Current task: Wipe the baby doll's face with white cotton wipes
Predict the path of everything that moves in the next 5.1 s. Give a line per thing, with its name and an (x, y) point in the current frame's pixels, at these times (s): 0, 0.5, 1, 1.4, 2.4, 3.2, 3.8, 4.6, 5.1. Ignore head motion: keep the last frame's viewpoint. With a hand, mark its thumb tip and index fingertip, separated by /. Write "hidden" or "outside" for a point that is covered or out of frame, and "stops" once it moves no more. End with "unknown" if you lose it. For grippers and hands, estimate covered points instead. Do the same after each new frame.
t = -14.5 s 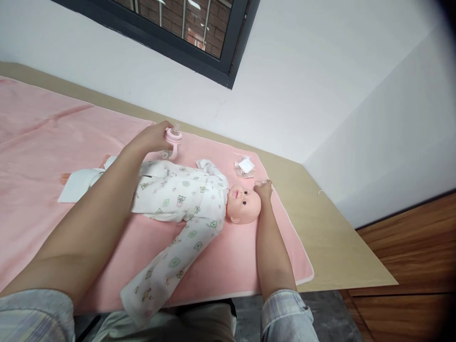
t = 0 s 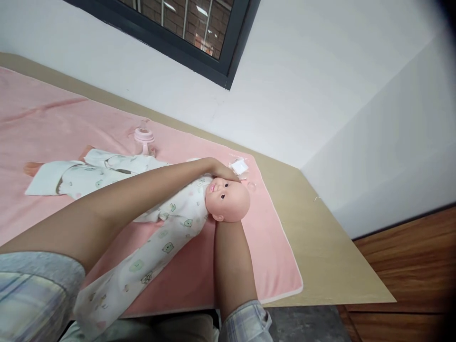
white cotton wipe: (239, 167) (239, 167) (239, 167) (239, 167) (222, 163) (208, 189) (209, 192) (208, 190) (209, 187)

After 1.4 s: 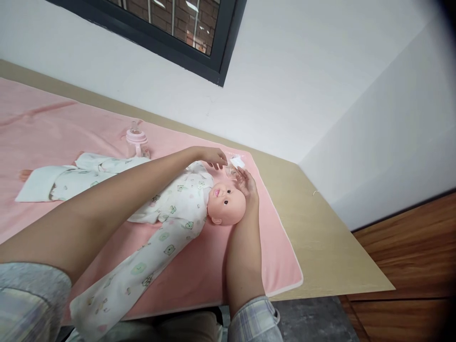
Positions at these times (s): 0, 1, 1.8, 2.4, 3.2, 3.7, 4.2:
white cotton wipe: (237, 161) (219, 162) (205, 189) (207, 191) (206, 190) (206, 187) (211, 185)
left hand: (230, 167)/(227, 169) (222, 158)/(215, 160) (209, 196)/(213, 196) (209, 195)/(213, 191) (211, 191)/(211, 194) (211, 187)/(211, 190) (215, 184)/(214, 186)
right hand: (243, 168)/(240, 167) (245, 167)/(235, 164) (236, 169)/(231, 170) (232, 170)/(229, 169) stops

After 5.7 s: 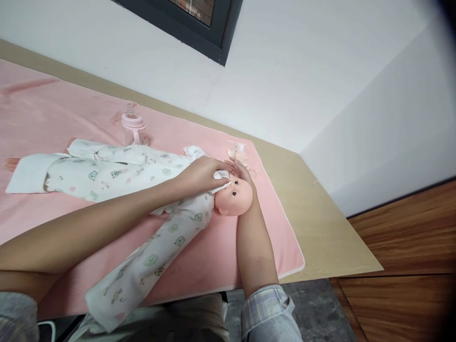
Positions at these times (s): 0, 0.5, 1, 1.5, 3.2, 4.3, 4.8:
left hand: (227, 179)/(229, 181) (227, 176)/(227, 180) (222, 182)/(216, 186) (221, 179)/(218, 181) (230, 182)/(225, 178) (227, 183)/(234, 179) (224, 178)/(233, 176)

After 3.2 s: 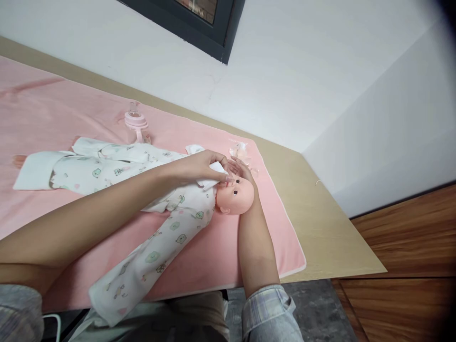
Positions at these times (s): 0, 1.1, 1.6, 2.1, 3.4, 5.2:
pink baby bottle: (137, 126) (137, 126) (137, 126) (137, 126) (137, 126) (129, 115)
white cotton wipe: (217, 171) (223, 177) (223, 174) (219, 165) (239, 141) (239, 152)
left hand: (232, 181)/(226, 176) (229, 181)/(235, 178) (226, 177)/(234, 174) (226, 169)/(224, 164) (202, 120)/(200, 122) (151, 120)/(127, 97)

